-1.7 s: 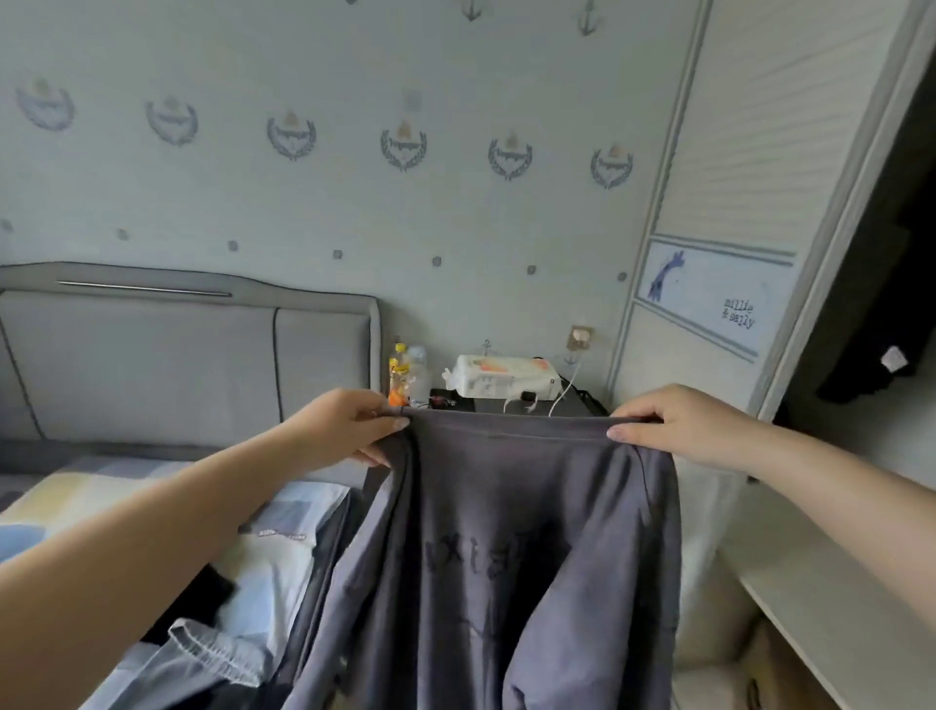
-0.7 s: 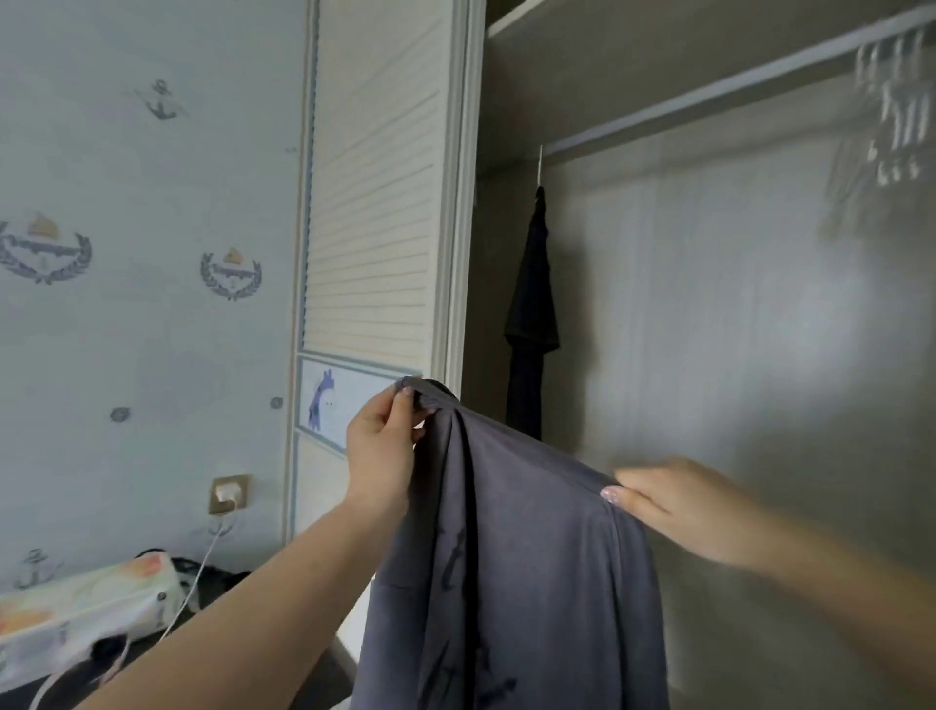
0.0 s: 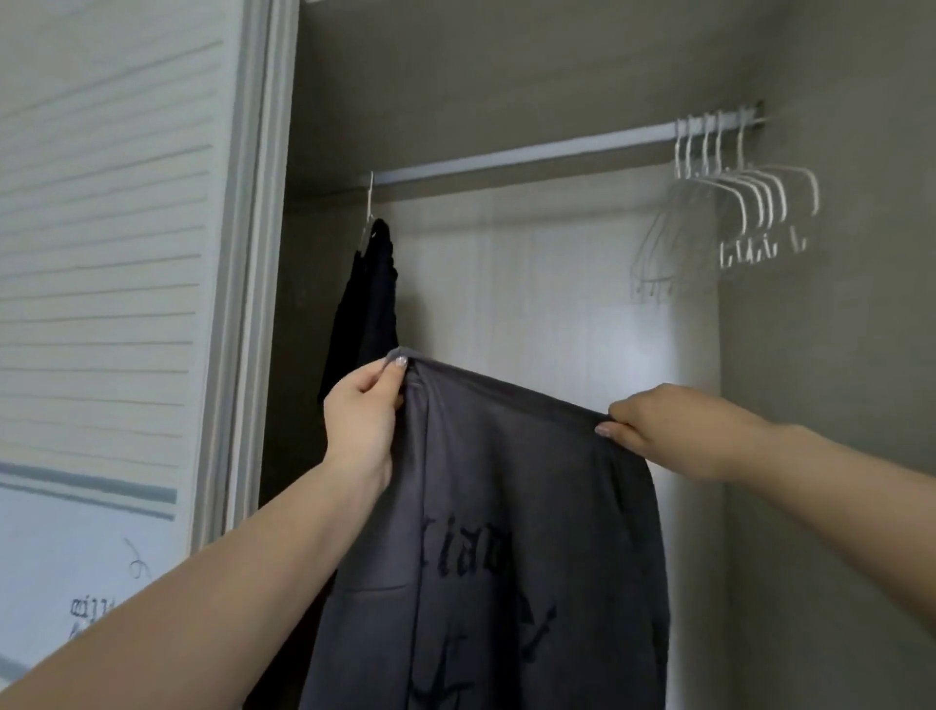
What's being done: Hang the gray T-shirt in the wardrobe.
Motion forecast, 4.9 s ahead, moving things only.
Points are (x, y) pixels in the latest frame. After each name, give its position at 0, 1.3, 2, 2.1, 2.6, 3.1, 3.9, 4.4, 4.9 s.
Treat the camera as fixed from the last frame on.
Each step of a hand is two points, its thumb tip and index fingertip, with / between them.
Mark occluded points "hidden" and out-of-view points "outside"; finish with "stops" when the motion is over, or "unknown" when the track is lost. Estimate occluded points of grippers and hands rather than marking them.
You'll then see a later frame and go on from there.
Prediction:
gray T-shirt with black lettering: (497, 549) (537, 368) (538, 366) (540, 367) (515, 381) (450, 464) (414, 551) (458, 546) (477, 540)
white wire hanger: (680, 220) (680, 220) (672, 221) (675, 222) (608, 220) (540, 324) (512, 392) (507, 411) (505, 429)
left hand: (396, 360)/(413, 355) (535, 255)/(540, 233) (537, 269)/(539, 252) (537, 275)/(541, 254) (504, 299)/(521, 280) (451, 357)/(475, 356) (417, 418)/(425, 421) (451, 416)/(469, 410) (503, 380)/(500, 402)
right hand: (593, 422)/(638, 440) (685, 199)/(679, 180) (727, 170)/(719, 164) (733, 170)/(726, 162) (679, 175)/(672, 164) (613, 300)/(597, 285) (590, 370)/(573, 353) (577, 386)/(561, 371) (574, 412)/(559, 395)

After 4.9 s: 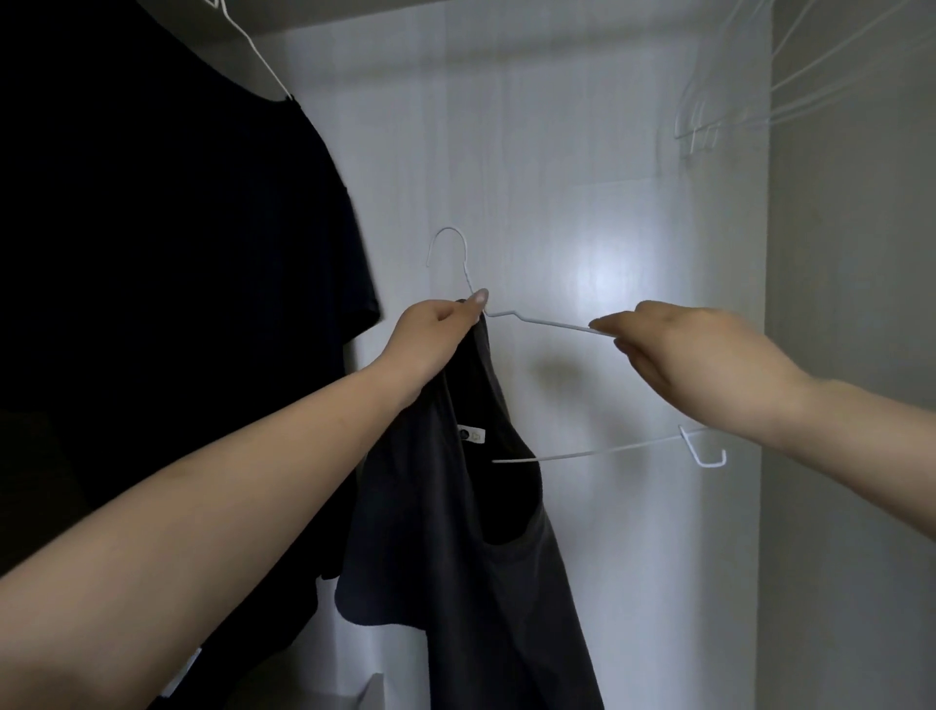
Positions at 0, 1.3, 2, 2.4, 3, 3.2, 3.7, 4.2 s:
gray T-shirt with black lettering: (461, 556) (488, 588) (546, 595) (561, 581) (540, 579) (524, 574) (506, 569) (516, 532)
white wire hanger: (490, 373) (415, 419) (504, 431) (563, 399) (545, 398) (548, 398) (530, 394) (510, 357)
left hand: (483, 293)/(478, 330) (405, 347)/(403, 375) (508, 360)/(486, 383) (466, 388)/(451, 386) (455, 388)/(446, 408) (460, 392)/(452, 406) (453, 368)/(441, 376) (424, 355)/(409, 367)
right hand: (621, 334)/(585, 309) (592, 534)/(619, 537) (595, 451)/(591, 431) (677, 420)/(663, 417) (699, 422)/(691, 416) (695, 387)/(682, 382) (654, 446)/(644, 437) (657, 399)/(677, 429)

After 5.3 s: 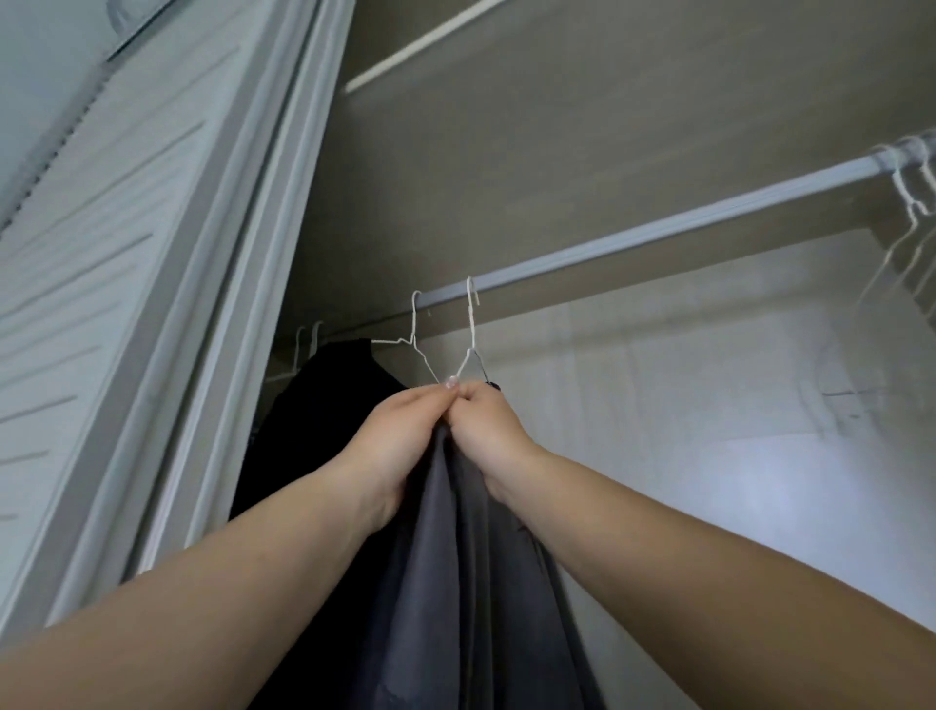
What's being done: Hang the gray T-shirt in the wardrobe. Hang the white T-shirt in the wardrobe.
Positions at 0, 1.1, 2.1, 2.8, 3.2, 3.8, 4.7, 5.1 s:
gray T-shirt with black lettering: (468, 586) (396, 502) outside stops
white wire hanger: (472, 373) (405, 326) (529, 305) stops
left hand: (459, 384)/(484, 399) (402, 352)/(392, 340) (249, 434)/(235, 382) unknown
right hand: (434, 390)/(427, 407) (377, 320)/(380, 360) (375, 429)/(374, 376) unknown

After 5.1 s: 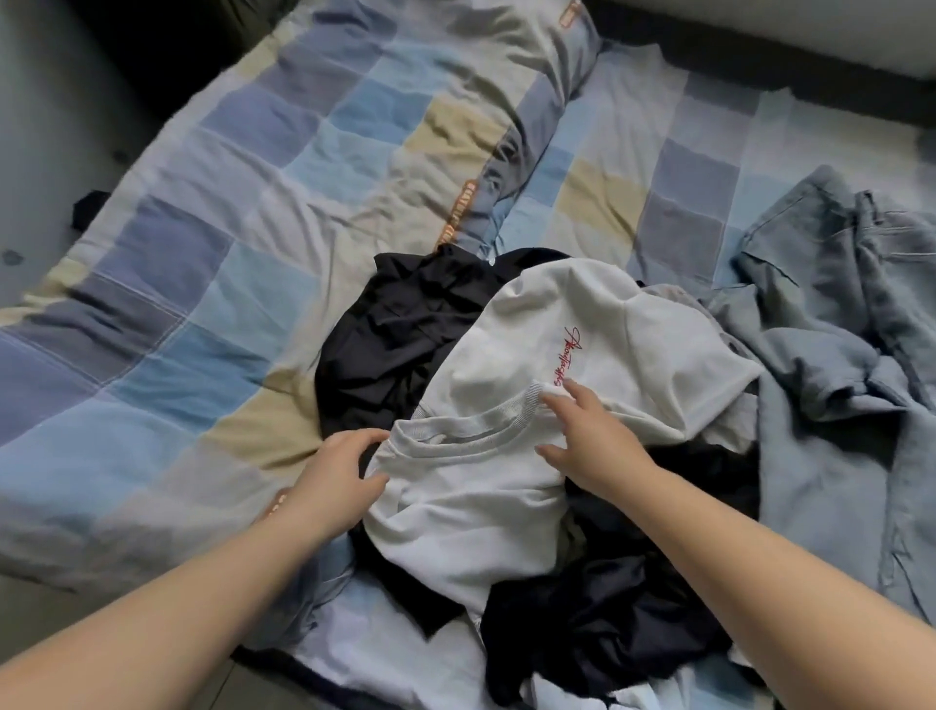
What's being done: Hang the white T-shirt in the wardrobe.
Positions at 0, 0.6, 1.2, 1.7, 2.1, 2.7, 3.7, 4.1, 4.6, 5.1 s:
white T-shirt with red lettering: (526, 417) (524, 414) (504, 448) hidden hidden hidden hidden hidden hidden hidden
left hand: (385, 476)/(387, 432) (389, 466)/(397, 443) (378, 395)/(386, 385) unknown
right hand: (538, 448)/(538, 389) (556, 417)/(547, 407) (735, 386)/(760, 367) unknown

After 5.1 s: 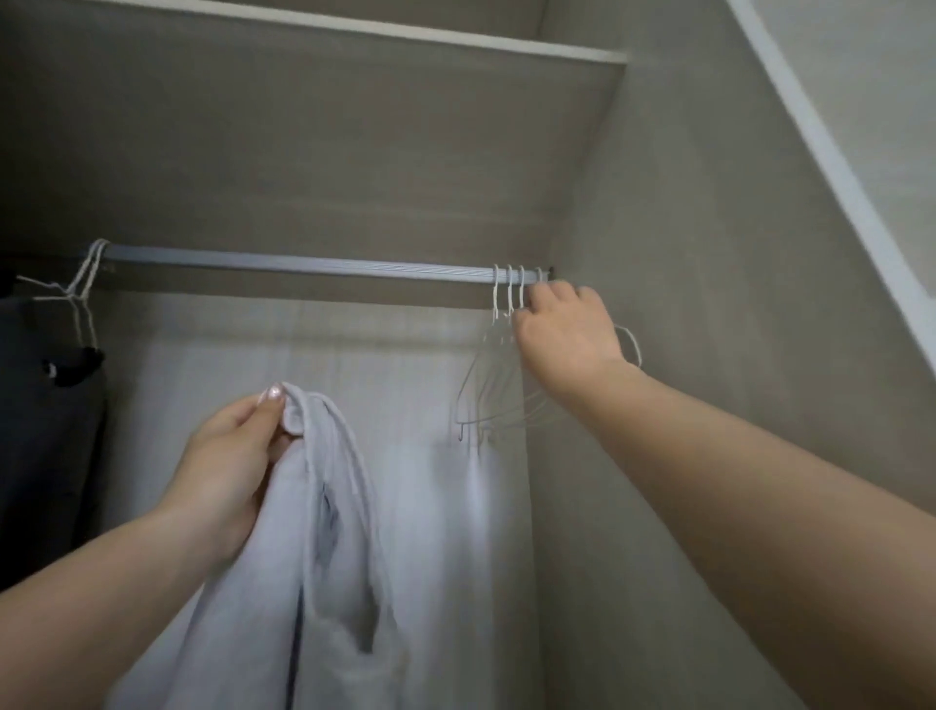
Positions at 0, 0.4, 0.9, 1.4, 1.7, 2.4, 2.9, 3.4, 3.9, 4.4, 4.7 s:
white T-shirt with red lettering: (292, 586) (276, 570) (247, 597) outside outside outside outside outside outside outside outside
white wire hanger: (496, 366) (491, 370) (456, 346) (343, 526) (289, 626) (216, 689) outside outside outside outside outside
left hand: (280, 389)/(303, 411) (291, 407)/(309, 425) (272, 436)/(280, 443) (195, 561)/(239, 529) (120, 667)/(179, 630) outside (188, 695)/(208, 677) (208, 678)/(218, 677) (146, 688)/(157, 685) outside outside
right hand: (534, 332)/(523, 317) (557, 336)/(545, 330) (519, 324)/(516, 319) (458, 484)/(443, 474) (425, 604)/(406, 592) (378, 644)/(351, 641) outside outside outside outside outside

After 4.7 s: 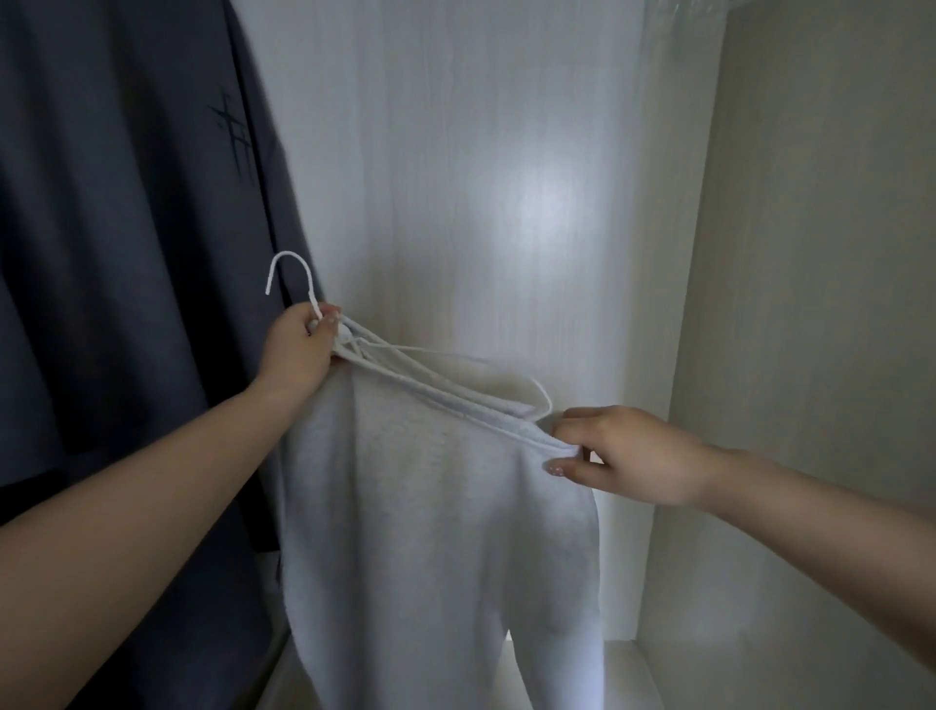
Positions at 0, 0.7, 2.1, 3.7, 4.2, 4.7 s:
white T-shirt with red lettering: (439, 534) (489, 557) (509, 446) hidden hidden (124, 48)
white wire hanger: (373, 388) (459, 407) (478, 270) hidden hidden outside
left hand: (330, 314)/(339, 312) (457, 329)/(458, 330) (415, 260)/(393, 253) unknown
right hand: (547, 463)/(574, 458) (545, 414)/(528, 414) (541, 319)/(520, 281) unknown

